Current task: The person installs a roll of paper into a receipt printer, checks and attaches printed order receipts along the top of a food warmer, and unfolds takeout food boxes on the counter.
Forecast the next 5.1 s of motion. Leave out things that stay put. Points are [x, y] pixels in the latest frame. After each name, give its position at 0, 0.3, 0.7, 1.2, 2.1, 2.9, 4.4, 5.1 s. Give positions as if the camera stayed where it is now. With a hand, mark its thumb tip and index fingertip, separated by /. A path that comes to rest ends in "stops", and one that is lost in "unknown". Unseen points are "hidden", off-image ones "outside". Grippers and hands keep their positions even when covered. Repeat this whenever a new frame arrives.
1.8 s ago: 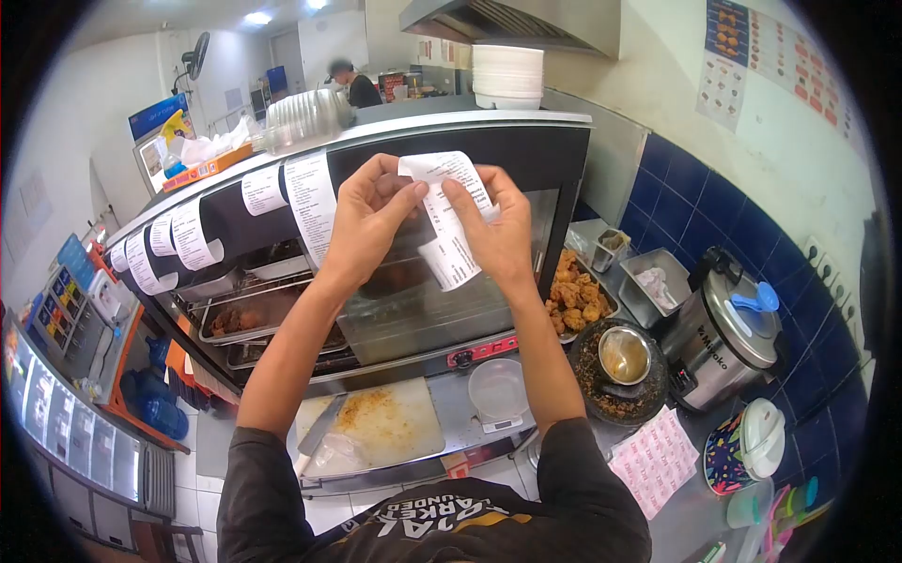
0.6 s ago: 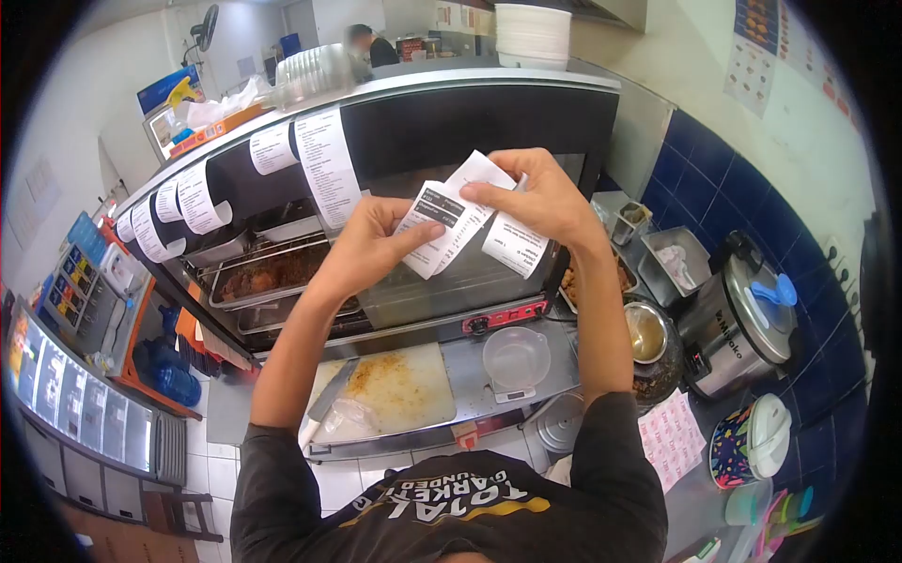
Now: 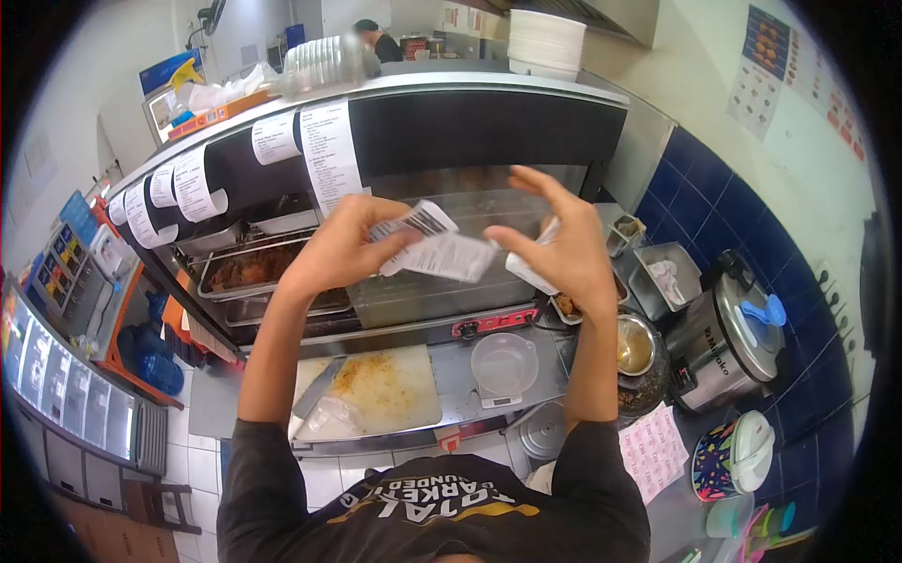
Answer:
medium-length printed receipt: [451, 256] [462, 225] [463, 223] [452, 205] [392, 216] [226, 227] [152, 280] [102, 245]
short receipt with black header: [417, 221] [389, 193] [411, 218] [407, 205] [341, 205] [194, 228] [143, 296] [91, 255]
curled printed receipt: [533, 265] [497, 295] [484, 301] [465, 288] [434, 302] [162, 457] [162, 308] [140, 231]
left hand: [413, 238]/[422, 227] [401, 197]/[414, 192] [414, 215]/[428, 208] [426, 210]/[438, 205] [360, 205]/[371, 198] [205, 228]/[213, 216] [147, 297]/[154, 288] [93, 246]/[101, 244]
right hand: [505, 212]/[522, 186] [469, 237]/[465, 233] [471, 229]/[464, 231] [458, 211]/[458, 214] [407, 238]/[414, 240] [162, 488]/[163, 493] [149, 269]/[156, 269] [124, 194]/[122, 190]

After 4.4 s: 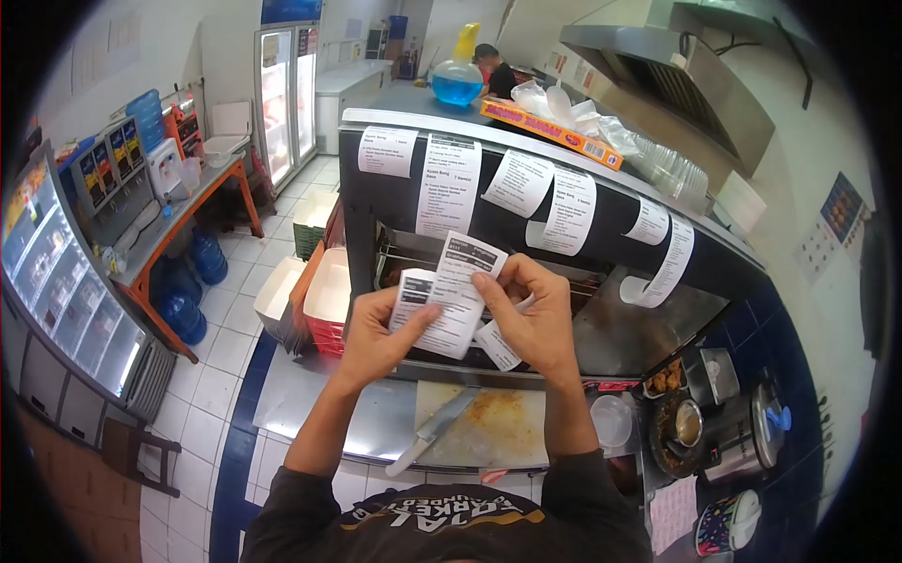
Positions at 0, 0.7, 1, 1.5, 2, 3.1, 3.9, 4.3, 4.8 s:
medium-length printed receipt: [459, 293] [334, 186] [340, 184] [347, 184] [356, 180] [358, 160] stops
short receipt with black header: [411, 301] [290, 186] [301, 184] [307, 192] [312, 202] [507, 328] [588, 303] [630, 300] [606, 319]
curled printed receipt: [499, 343] [465, 218] [437, 197] [425, 199] [425, 201] [505, 299] [611, 282] [652, 284] [617, 311]
left hand: [435, 310]/[442, 298] [311, 177]/[324, 181] [322, 177]/[335, 180] [327, 182]/[340, 185] [330, 194]/[340, 192] [489, 337]/[505, 325] [584, 311]/[595, 301] [624, 307]/[633, 300] [605, 321]/[609, 317]
right hand: [477, 280]/[484, 284] [434, 142]/[420, 132] [400, 127]/[385, 114] [379, 136]/[370, 128] [384, 133]/[377, 125] [536, 293]/[529, 289] [641, 274]/[636, 273] [681, 262]/[683, 252] [662, 217]/[673, 206]

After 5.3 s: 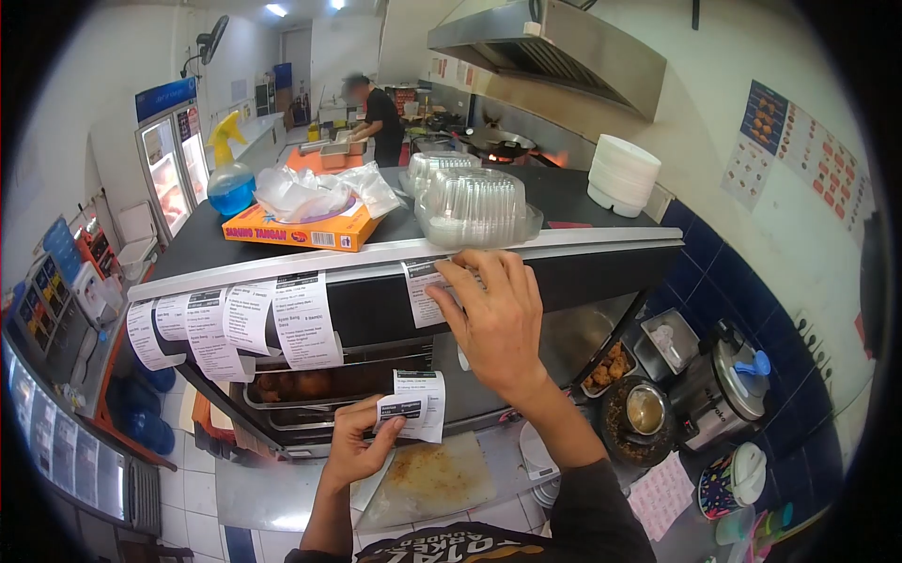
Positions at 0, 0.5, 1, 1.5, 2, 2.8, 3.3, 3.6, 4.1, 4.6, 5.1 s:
short receipt with black header: [402, 414] [395, 414] [398, 411] [402, 407] [410, 394] [409, 358] [387, 385] [404, 376] [516, 343] [574, 268] [576, 301]
curled printed receipt: [424, 396] [419, 396] [422, 395] [427, 391] [435, 375] [455, 307] [455, 298] stops
short printed receipt: [427, 290] [392, 291] stops
long curled receipt: [500, 301] [500, 301] [488, 310] [494, 307] [506, 309] [554, 288] [551, 294] [514, 348] [511, 310] stops
left hand: [399, 419]/[406, 412] [398, 418]/[405, 412] [404, 412]/[409, 406] [407, 409]/[414, 405] [412, 399]/[419, 392] [413, 362]/[427, 349] [373, 384]/[395, 369] [397, 377]/[417, 361] [523, 337]/[535, 327] [571, 259]/[577, 263] [584, 360]/[581, 353]
right hand: [437, 292]/[446, 263] [428, 306]/[429, 264] [491, 285]/[501, 264] [495, 289]/[506, 262] [507, 280]/[523, 255] [474, 293]/[462, 265] [468, 293]/[457, 262] [527, 286]/[519, 255] [584, 283]/[579, 259] [598, 271]/[586, 254] [595, 271]/[574, 251]

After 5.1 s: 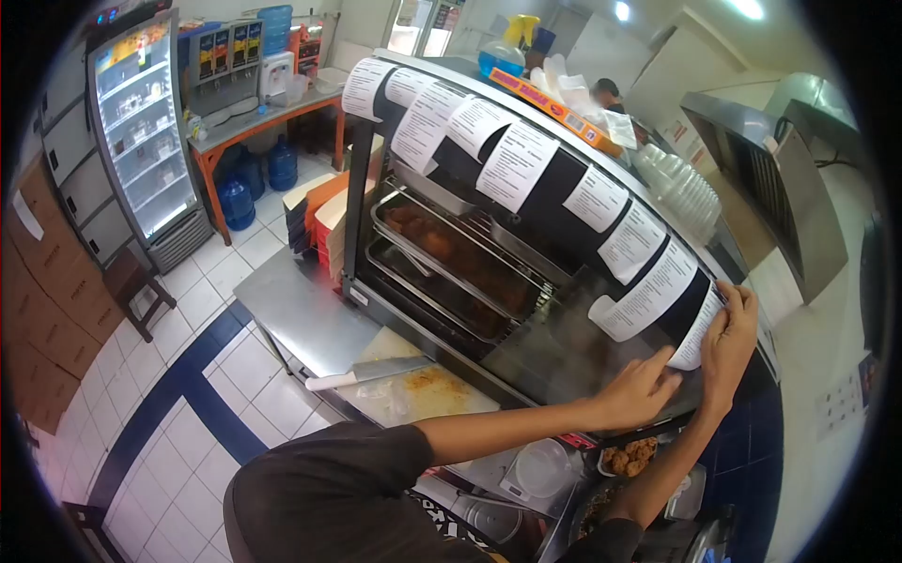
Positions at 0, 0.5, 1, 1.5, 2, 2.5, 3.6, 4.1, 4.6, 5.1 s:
medium-length printed receipt: [364, 87] [364, 87] [371, 90] [372, 93] [374, 93] [377, 97] [376, 92] [376, 94] stops
short receipt with black header: [698, 331] [702, 308] [710, 315] stops
left hand: [675, 378]/[674, 373] [331, 86]/[331, 76] [370, 67]/[372, 54] [368, 74]/[374, 55] [368, 78]/[373, 52] [368, 82]/[372, 54] [354, 58]/[368, 53] [357, 67]/[376, 57] [314, 180]/[315, 168] [310, 193]/[313, 198]
right hand: [727, 313]/[724, 285] [726, 314]/[728, 292] [410, 67]/[424, 51] [400, 89]/[417, 60] [398, 90]/[413, 59] [398, 86]/[411, 63] [421, 79]/[418, 70] [420, 83]/[410, 67] [290, 210]/[296, 197] [331, 232]/[337, 244]

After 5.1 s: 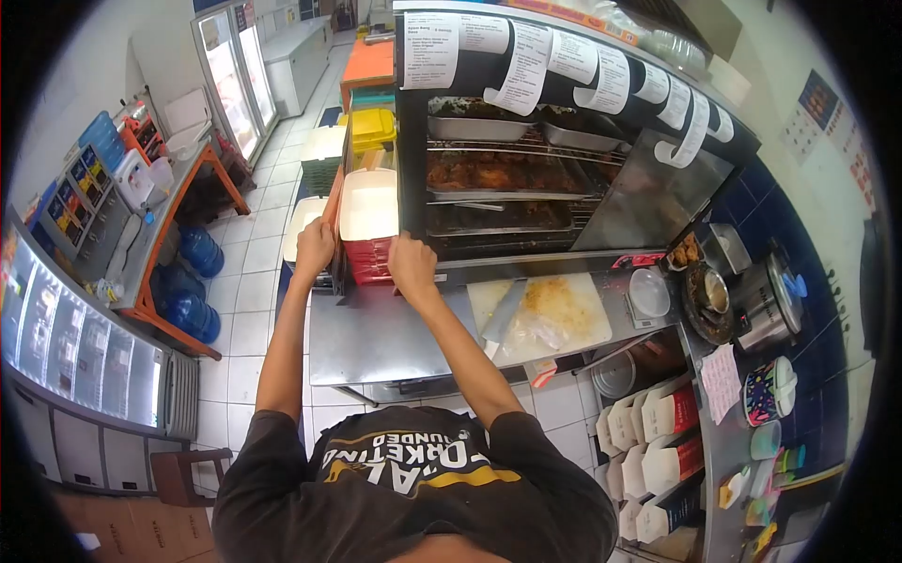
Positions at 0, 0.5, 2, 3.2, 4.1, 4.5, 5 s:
stack of red and green takeout boxes: [323, 156] [323, 156] [332, 134] [191, 131] [612, 484] [642, 500] [659, 498]
left hand: [326, 221]/[328, 225] [314, 222]/[319, 227] [334, 131]/[325, 132] [187, 194]/[164, 177] [594, 477]/[586, 469] [660, 473]/[653, 468] [676, 486]/[675, 484]
right hand: [390, 237]/[402, 244] [394, 248]/[409, 251] [444, 341]/[461, 331] [243, 188]/[245, 130] [674, 448]/[669, 441] [674, 497]/[658, 495] [668, 495]/[660, 493]

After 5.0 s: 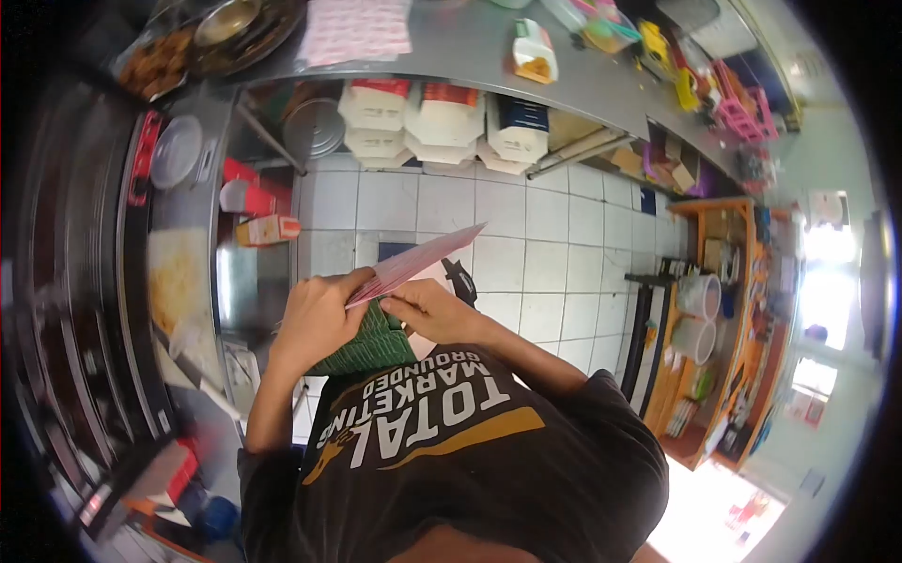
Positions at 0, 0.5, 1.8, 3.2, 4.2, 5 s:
stack of red and green takeout boxes: [378, 321] [485, 145] [585, 35] [527, 69] [546, 130] [541, 139]
left hand: [368, 296]/[372, 280] [436, 137]/[440, 124] [566, 8]/[560, 10] [486, 45]/[476, 51] [514, 123]/[504, 120] [522, 116]/[509, 118]
right hand: [383, 302]/[377, 305] [561, 76]/[554, 78] [669, 68]/[666, 67] [610, 87]/[608, 87] [621, 30]/[616, 34] [532, 134]/[520, 134]

